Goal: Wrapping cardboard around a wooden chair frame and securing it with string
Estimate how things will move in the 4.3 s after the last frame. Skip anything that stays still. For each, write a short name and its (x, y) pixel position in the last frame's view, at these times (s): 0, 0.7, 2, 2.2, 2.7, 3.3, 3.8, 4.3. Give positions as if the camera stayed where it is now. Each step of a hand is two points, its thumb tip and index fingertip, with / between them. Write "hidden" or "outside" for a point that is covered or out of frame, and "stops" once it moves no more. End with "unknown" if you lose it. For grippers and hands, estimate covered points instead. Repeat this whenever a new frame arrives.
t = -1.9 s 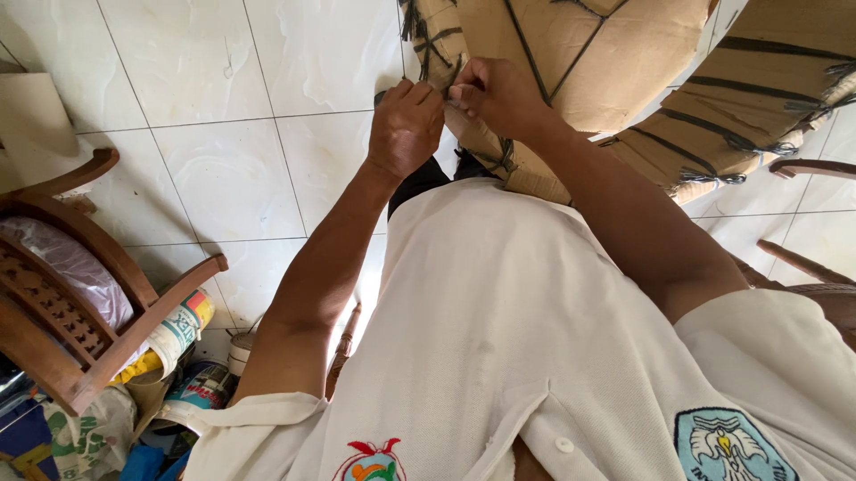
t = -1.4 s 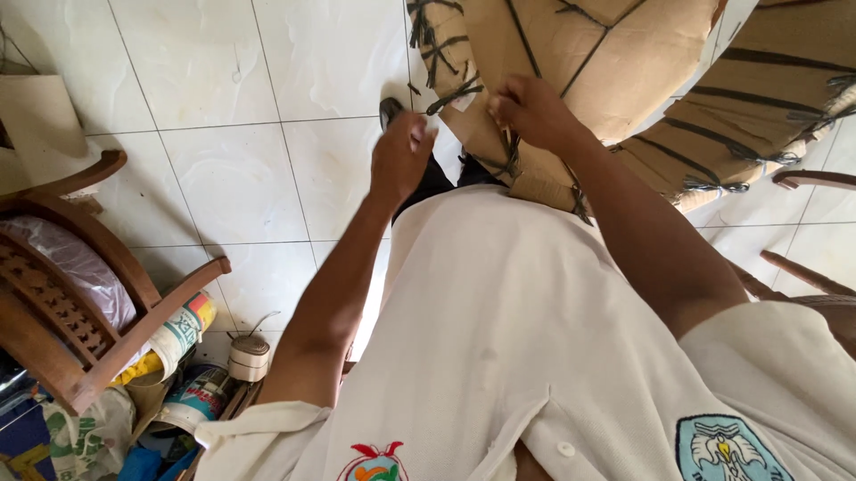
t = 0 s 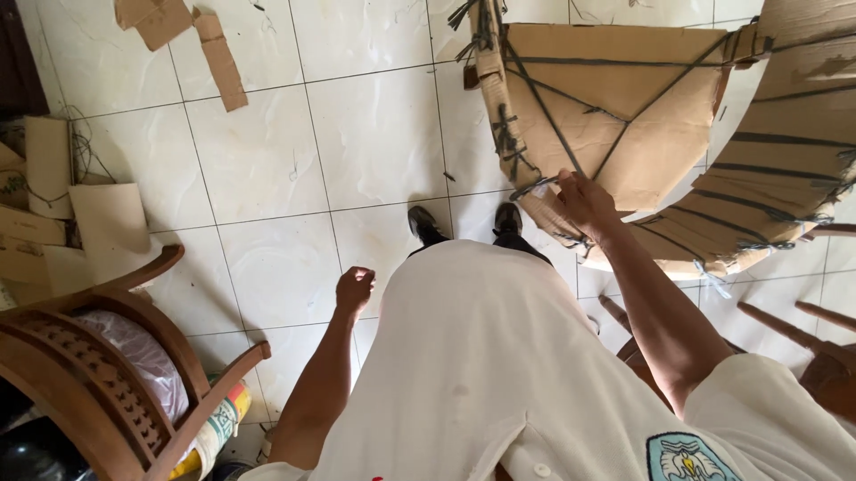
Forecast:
left hand: (373, 275)/(371, 275) (371, 187)/(369, 190) (419, 45)/(428, 45) (385, 46)/(392, 48) (409, 17)/(427, 14) outside outside outside
right hand: (562, 174)/(556, 192) (569, 167)/(556, 177) (567, 164)/(573, 148) (535, 163)/(540, 150) (494, 97)/(501, 76) (484, 35)/(481, 26) (489, 36)/(505, 13) (441, 30)/(496, 19)

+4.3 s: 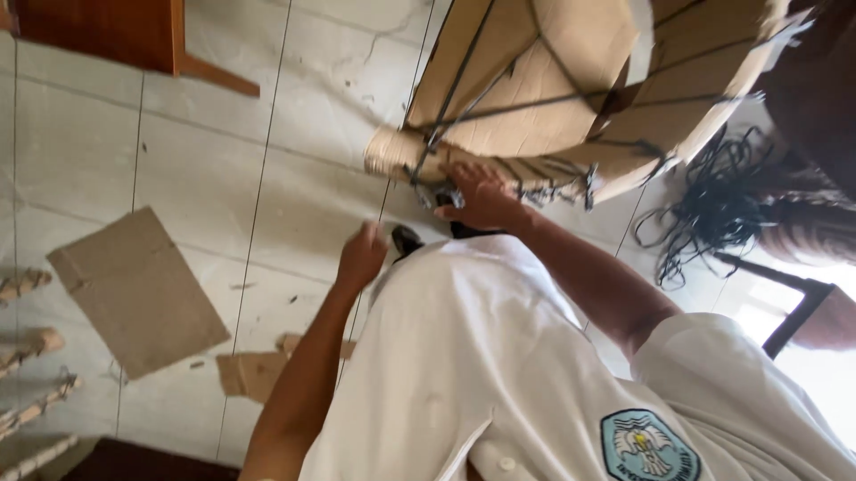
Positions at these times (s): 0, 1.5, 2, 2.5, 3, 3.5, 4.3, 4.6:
left hand: (385, 241)/(379, 231) (261, 128)/(261, 129) outside outside outside outside outside outside
right hand: (433, 217)/(439, 162) (446, 131)/(458, 144) (473, 57)/(480, 78) outside outside outside outside outside

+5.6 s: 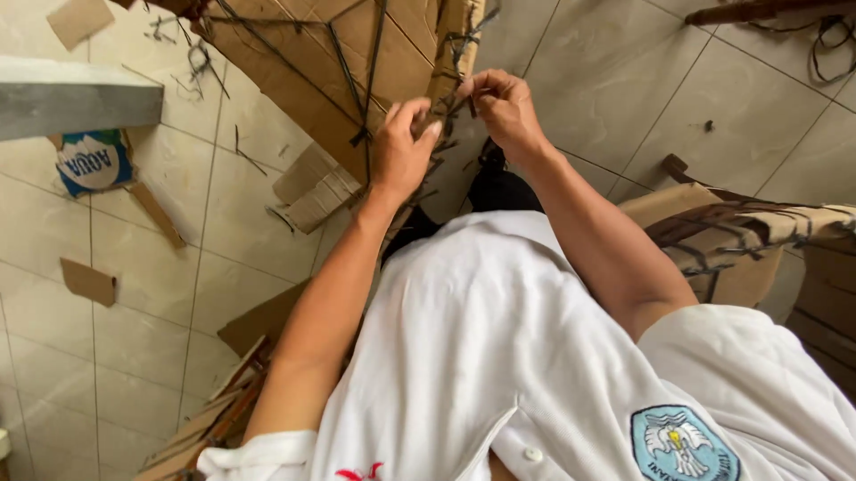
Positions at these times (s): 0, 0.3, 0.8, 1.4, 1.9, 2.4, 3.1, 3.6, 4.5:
black plastic string tie: hidden hidden (456, 84) (457, 67) (463, 63) outside outside (396, 65) (393, 71)
short black string piece: hidden hidden hidden hidden hidden hidden hidden (482, 66) (514, 122)
left hand: (435, 130)/(429, 107) (458, 99)/(451, 98) (450, 119)/(443, 96) (459, 92)/(457, 67) (457, 76)/(455, 78) outside outside (405, 67)/(404, 75) (398, 74)/(402, 83)
right hand: (478, 104)/(463, 95) (508, 82)/(496, 61) (463, 73)/(475, 64) (456, 81)/(465, 70) (482, 71)/(464, 57) (494, 64)/(473, 50) (527, 26)/(526, 19) (476, 102)/(474, 85) (538, 132)/(545, 140)

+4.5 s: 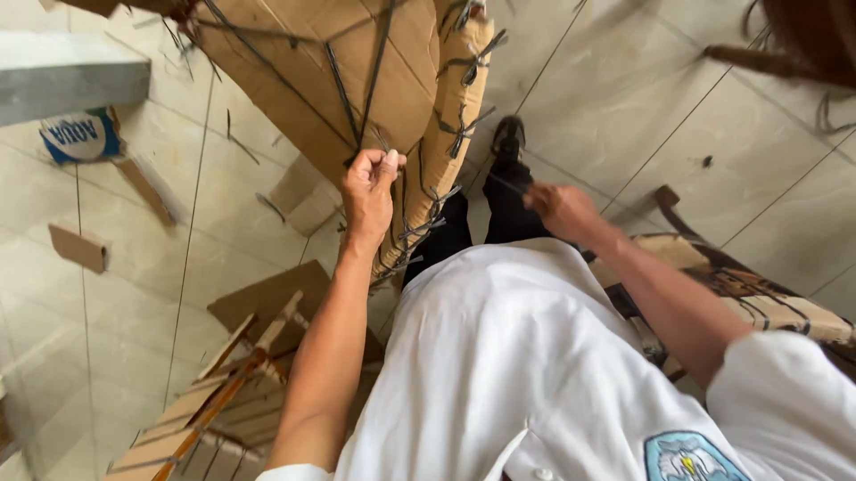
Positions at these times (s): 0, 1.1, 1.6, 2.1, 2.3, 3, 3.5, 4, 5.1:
black plastic string tie: (388, 150) (436, 174) (441, 178) (450, 176) (445, 184) (439, 171) (439, 176) (439, 190) (430, 179)
short black string piece: (508, 184) (476, 161) (459, 164) (467, 171) (477, 175) (510, 178) (501, 165) (465, 187) (441, 191)
left hand: (392, 154)/(396, 162) (455, 189)/(454, 198) (460, 189)/(453, 205) (466, 190)/(461, 200) (464, 192)/(466, 192) (451, 178)/(453, 177) (449, 182)/(442, 184) (447, 185)/(449, 195) (429, 159)/(428, 160)
right hand: (530, 200)/(536, 207) (510, 162)/(493, 159) (468, 175)/(464, 175) (474, 171)/(480, 179) (498, 164)/(504, 175) (582, 175)/(576, 186) (567, 184)/(569, 166) (475, 195)/(472, 175) (445, 202)/(440, 199)

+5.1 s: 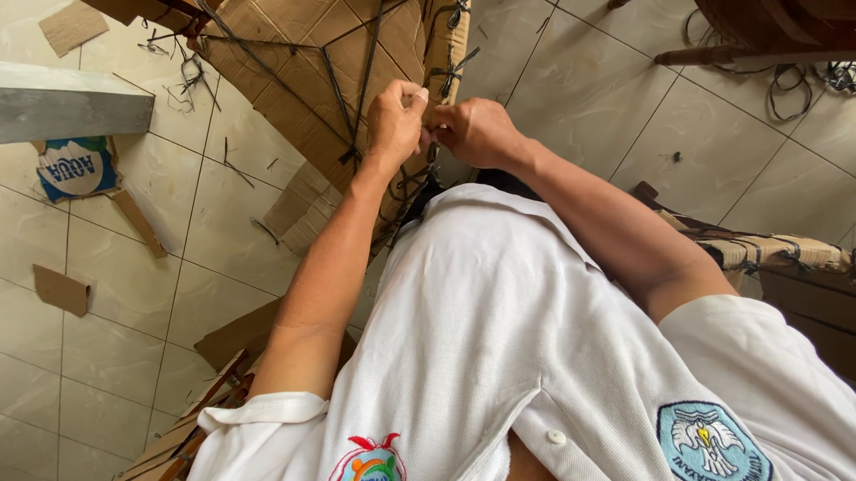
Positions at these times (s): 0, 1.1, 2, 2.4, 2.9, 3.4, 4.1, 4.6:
black plastic string tie: (425, 114) (398, 125) (399, 125) (413, 100) (439, 91) (446, 103) (432, 112) (436, 113)
short black string piece: (436, 127) (451, 125) (441, 122) (441, 121) (455, 126) (455, 107) (440, 113) (444, 111)
left hand: (423, 95)/(422, 99) (369, 124)/(381, 140) (413, 125)/(412, 162) (426, 112)/(431, 120) (440, 103)/(434, 122) (440, 124)/(445, 121) (438, 112)/(436, 125) (433, 127)/(421, 93)
right hand: (440, 133)/(435, 132) (462, 120)/(464, 121) (466, 135)/(439, 119) (468, 137)/(446, 124) (469, 127)/(465, 125) (466, 91)/(463, 91) (450, 121)/(441, 98) (448, 113)/(450, 104)

